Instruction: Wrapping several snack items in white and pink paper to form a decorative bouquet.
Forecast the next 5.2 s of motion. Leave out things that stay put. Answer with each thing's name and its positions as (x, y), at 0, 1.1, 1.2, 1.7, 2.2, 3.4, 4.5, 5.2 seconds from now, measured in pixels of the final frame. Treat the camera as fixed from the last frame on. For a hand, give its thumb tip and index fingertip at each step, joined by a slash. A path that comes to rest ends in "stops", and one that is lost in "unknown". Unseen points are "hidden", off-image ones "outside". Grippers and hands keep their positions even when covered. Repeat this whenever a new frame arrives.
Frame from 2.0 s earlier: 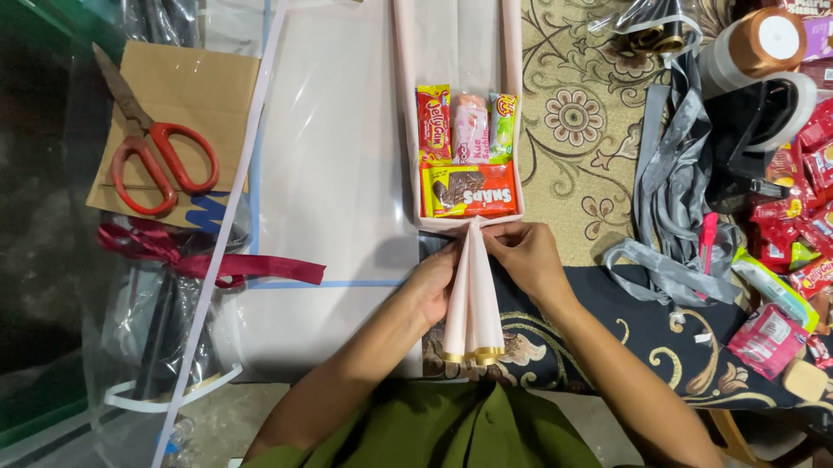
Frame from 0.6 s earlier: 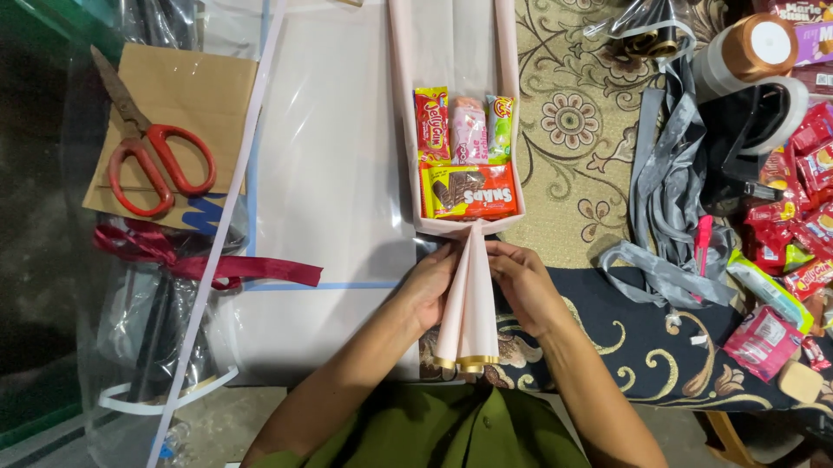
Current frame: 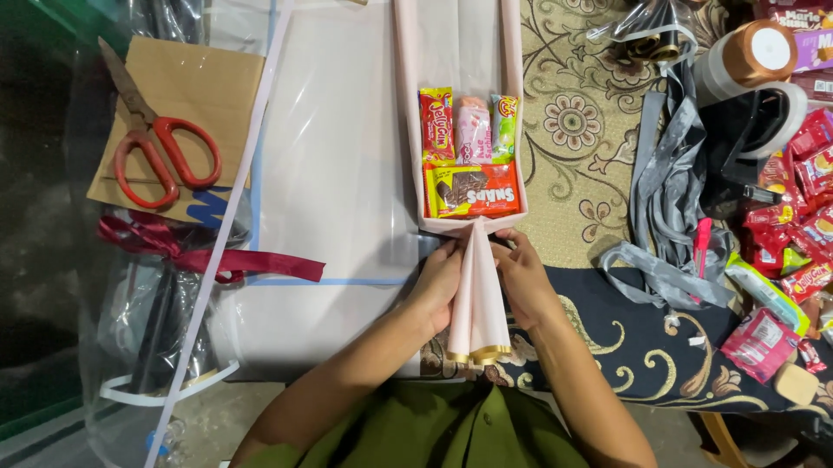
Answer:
pink paper-wrapped snack bouquet: (471, 164) (472, 162) (472, 162) (469, 162) (471, 157) (528, 148) (487, 144) (499, 118)
left hand: (468, 239)/(478, 241) (449, 247)/(465, 230) (445, 253)/(466, 233) (435, 229)/(450, 205) (432, 175)/(416, 144) (431, 186)/(431, 156) (458, 209)/(406, 162) (480, 199)/(446, 159)
right hand: (486, 245)/(496, 235) (471, 258)/(461, 244) (481, 260)/(471, 245) (525, 221)/(515, 201) (523, 164)/(515, 145) (517, 211)/(524, 172) (544, 162)/(530, 138) (562, 111)/(567, 119)

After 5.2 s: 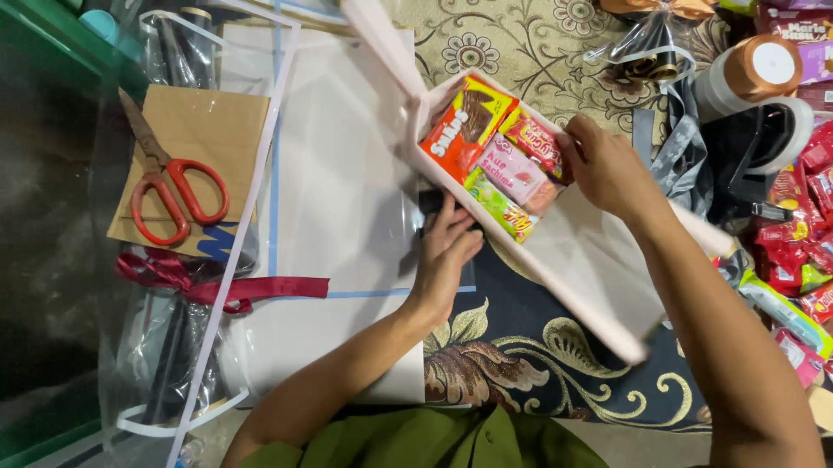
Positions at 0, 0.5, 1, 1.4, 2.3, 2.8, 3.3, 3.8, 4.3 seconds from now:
pink paper-wrapped snack bouquet: (495, 149) (479, 166) (476, 163) (475, 167) (476, 177) stops
left hand: (477, 231)/(444, 191) (434, 196)/(424, 165) (431, 299)/(403, 234) (427, 301)/(427, 240) (444, 304)/(450, 252) (487, 274)/(469, 263) (477, 268)/(472, 259) stops
right hand: (558, 139)/(564, 146) (527, 216)/(523, 203) (509, 295)/(558, 236) (506, 306)/(517, 249) (494, 314)/(495, 255) (469, 303)/(497, 259) (499, 313)/(491, 287) (519, 179)/(520, 177) outside

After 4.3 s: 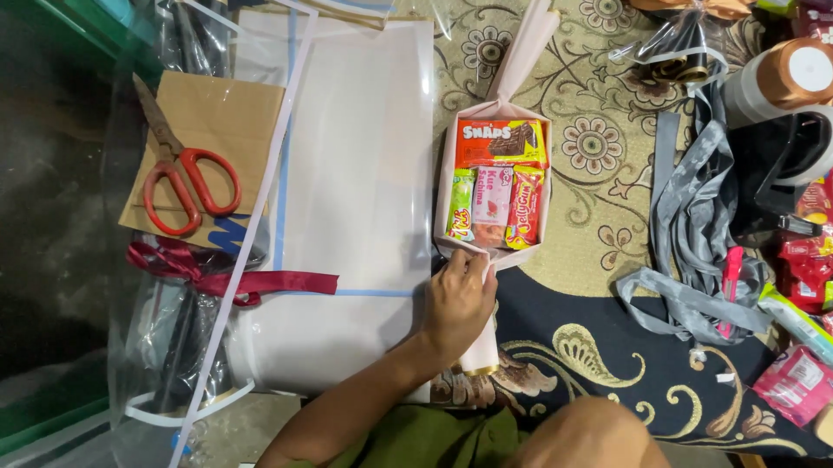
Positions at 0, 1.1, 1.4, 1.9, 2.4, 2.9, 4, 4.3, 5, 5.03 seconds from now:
left hand: (490, 269)/(485, 263) (478, 283)/(495, 263) (471, 281)/(491, 259) (483, 281)/(451, 249) (495, 290)/(478, 255) (458, 278)/(443, 235) (456, 240)/(481, 261) (408, 295)/(460, 267) (479, 255)/(479, 260) (479, 256)/(478, 260)
right hand: outside (500, 306)/(506, 270) (510, 291)/(499, 272) (498, 291)/(506, 277) (496, 307)/(484, 264) (492, 296)/(476, 271) (463, 246)/(467, 245) (474, 255)/(471, 254) (498, 250)/(504, 251) (497, 249)/(507, 250)

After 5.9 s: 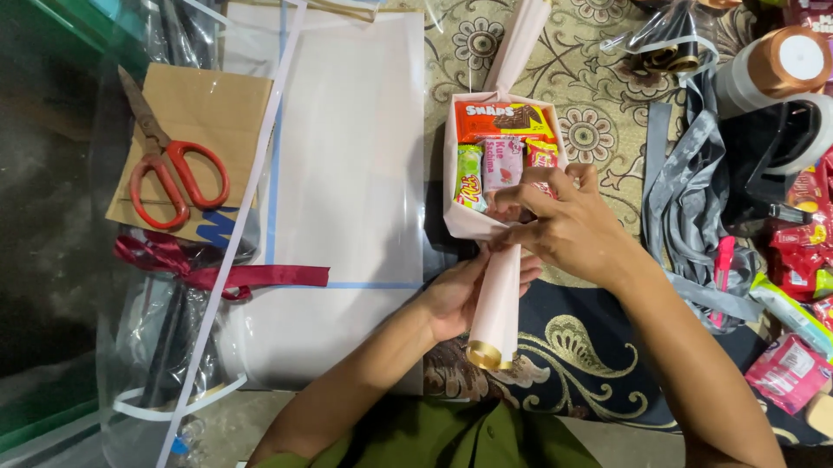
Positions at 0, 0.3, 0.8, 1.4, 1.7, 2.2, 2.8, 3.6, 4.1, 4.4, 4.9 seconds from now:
left hand: (494, 241)/(529, 254) (485, 234)/(516, 254) (490, 251)/(514, 257) (483, 248)/(509, 257) (483, 245)/(509, 251) (481, 243)/(508, 250) (484, 239)/(509, 248) (482, 240)/(508, 247) (483, 241)/(508, 246) (482, 241)/(508, 245) (488, 242)/(510, 251)
right hand: (500, 241)/(514, 242) (492, 251)/(506, 256) (532, 268)/(516, 241) outside/(807, 156) (794, 199)/(769, 175) (822, 149)/(821, 155) (812, 189)/(803, 206) (757, 237)/(753, 248) (770, 236)/(769, 247) (773, 250)/(773, 258) (524, 283)/(533, 289)

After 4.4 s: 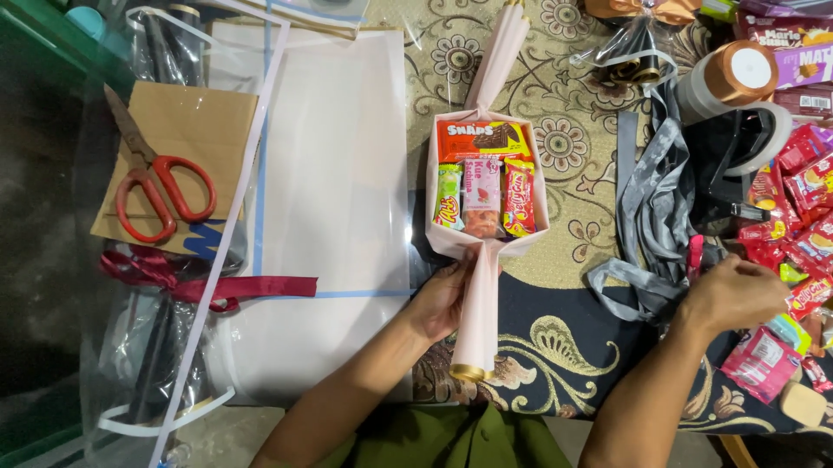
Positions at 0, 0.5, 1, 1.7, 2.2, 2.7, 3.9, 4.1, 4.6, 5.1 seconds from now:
left hand: (467, 254)/(492, 257) (473, 255)/(495, 263) (479, 260)/(490, 270) (472, 254)/(487, 267) (470, 256)/(486, 264) (480, 257)/(491, 266) (483, 259)/(493, 272) (483, 255)/(493, 271) (482, 252)/(486, 273) (495, 252)/(491, 274)
right hand: (743, 253)/(743, 261) (508, 294)/(516, 299) (461, 265)/(487, 251) (477, 266)/(498, 261) (472, 264)/(491, 262) (496, 253)/(506, 250) (512, 263)/(515, 279) (516, 266)/(523, 273) (511, 268)/(501, 265) (490, 264)/(495, 272)

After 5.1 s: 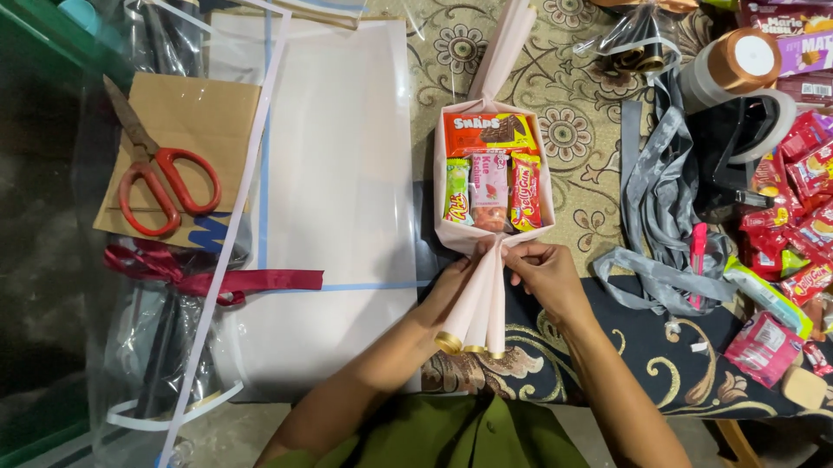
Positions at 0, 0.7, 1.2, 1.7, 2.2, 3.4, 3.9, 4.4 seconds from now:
left hand: (501, 239)/(495, 262) (497, 250)/(493, 258) (501, 262)/(506, 264) (505, 263)/(510, 271) (495, 227)/(519, 265) (505, 241)/(512, 275) (477, 266)/(476, 271) (452, 274)/(458, 274)
right hand: (496, 252)/(500, 260) (494, 255)/(491, 263) (484, 260)/(485, 264) (480, 262)/(486, 264) (489, 264)/(503, 280) (519, 271)/(525, 254) (493, 242)/(482, 250) (490, 241)/(489, 252)

